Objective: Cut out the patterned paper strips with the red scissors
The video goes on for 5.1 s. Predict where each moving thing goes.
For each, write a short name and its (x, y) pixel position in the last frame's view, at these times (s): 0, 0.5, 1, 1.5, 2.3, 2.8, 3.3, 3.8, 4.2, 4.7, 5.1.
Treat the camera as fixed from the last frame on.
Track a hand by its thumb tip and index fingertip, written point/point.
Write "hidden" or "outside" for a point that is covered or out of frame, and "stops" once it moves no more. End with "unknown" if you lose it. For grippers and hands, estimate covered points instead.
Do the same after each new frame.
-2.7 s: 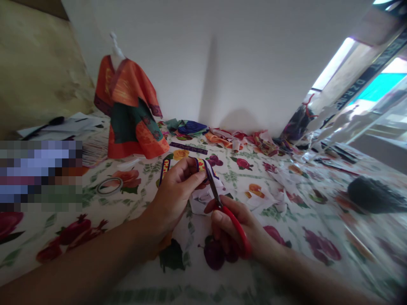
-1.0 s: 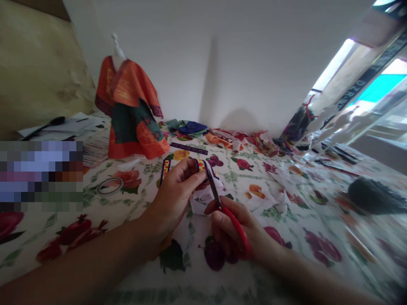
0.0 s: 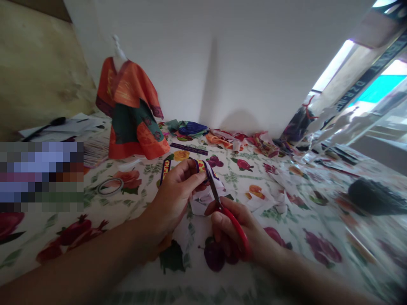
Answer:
left hand: (212, 170)/(208, 168) (210, 169)/(207, 168) (211, 170)/(206, 169) (211, 171)/(204, 171) (212, 170)/(207, 170) (212, 171)/(208, 170) (211, 171)/(207, 170) (212, 171)/(208, 170) (202, 158)/(198, 165) (208, 163)/(202, 165) (210, 167)/(207, 165)
right hand: (210, 211)/(209, 221) (210, 211)/(211, 223) (208, 211)/(213, 223) (208, 211)/(211, 222) (209, 209)/(212, 222) (209, 210)/(211, 222) (209, 209)/(212, 222) (208, 210)/(213, 223) (206, 218)/(210, 228) (206, 218)/(209, 229) (209, 215)/(209, 225)

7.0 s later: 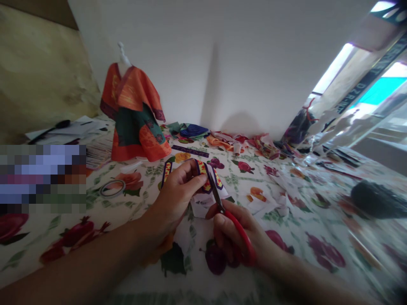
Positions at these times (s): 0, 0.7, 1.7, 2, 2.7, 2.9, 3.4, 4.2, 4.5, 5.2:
purple and yellow patterned paper strips: (203, 170) (203, 170) (202, 170) (202, 170) (202, 170) (200, 177) (197, 179) (204, 179) (198, 183) (203, 175)
left hand: (214, 174)/(210, 172) (214, 174)/(210, 169) (213, 174)/(210, 169) (213, 174)/(210, 170) (214, 174)/(209, 170) (201, 159)/(203, 172) (205, 165)/(203, 171) (206, 173)/(207, 173) (204, 165)/(207, 176) (211, 168)/(207, 176)
right hand: (212, 212)/(213, 225) (211, 212)/(214, 226) (212, 212)/(214, 228) (211, 212)/(214, 228) (211, 212)/(213, 228) (210, 219)/(211, 230) (206, 225)/(211, 235) (209, 218)/(213, 228) (203, 224)/(212, 235) (212, 222)/(212, 228)

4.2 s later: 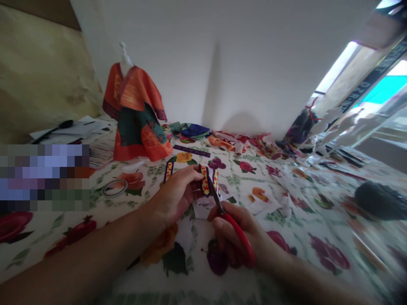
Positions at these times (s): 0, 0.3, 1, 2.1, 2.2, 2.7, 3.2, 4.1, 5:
left hand: (208, 173)/(208, 173) (205, 164)/(209, 176) (213, 168)/(209, 176) (218, 181)/(220, 176) (218, 181)/(219, 177) stops

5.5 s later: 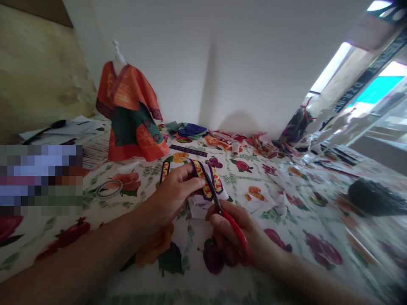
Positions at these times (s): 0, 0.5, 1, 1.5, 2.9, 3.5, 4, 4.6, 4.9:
left hand: (213, 181)/(212, 177) (205, 163)/(203, 170) (210, 176)/(211, 176) (214, 181)/(212, 178) stops

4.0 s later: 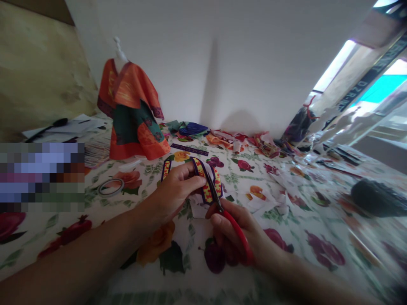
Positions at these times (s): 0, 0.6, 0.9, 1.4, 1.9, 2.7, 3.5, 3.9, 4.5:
left hand: (214, 179)/(213, 176) (214, 179)/(213, 176) (215, 179)/(213, 176) (214, 180)/(213, 178) (214, 175)/(214, 176) (212, 171)/(212, 169) (213, 176)/(213, 175) stops

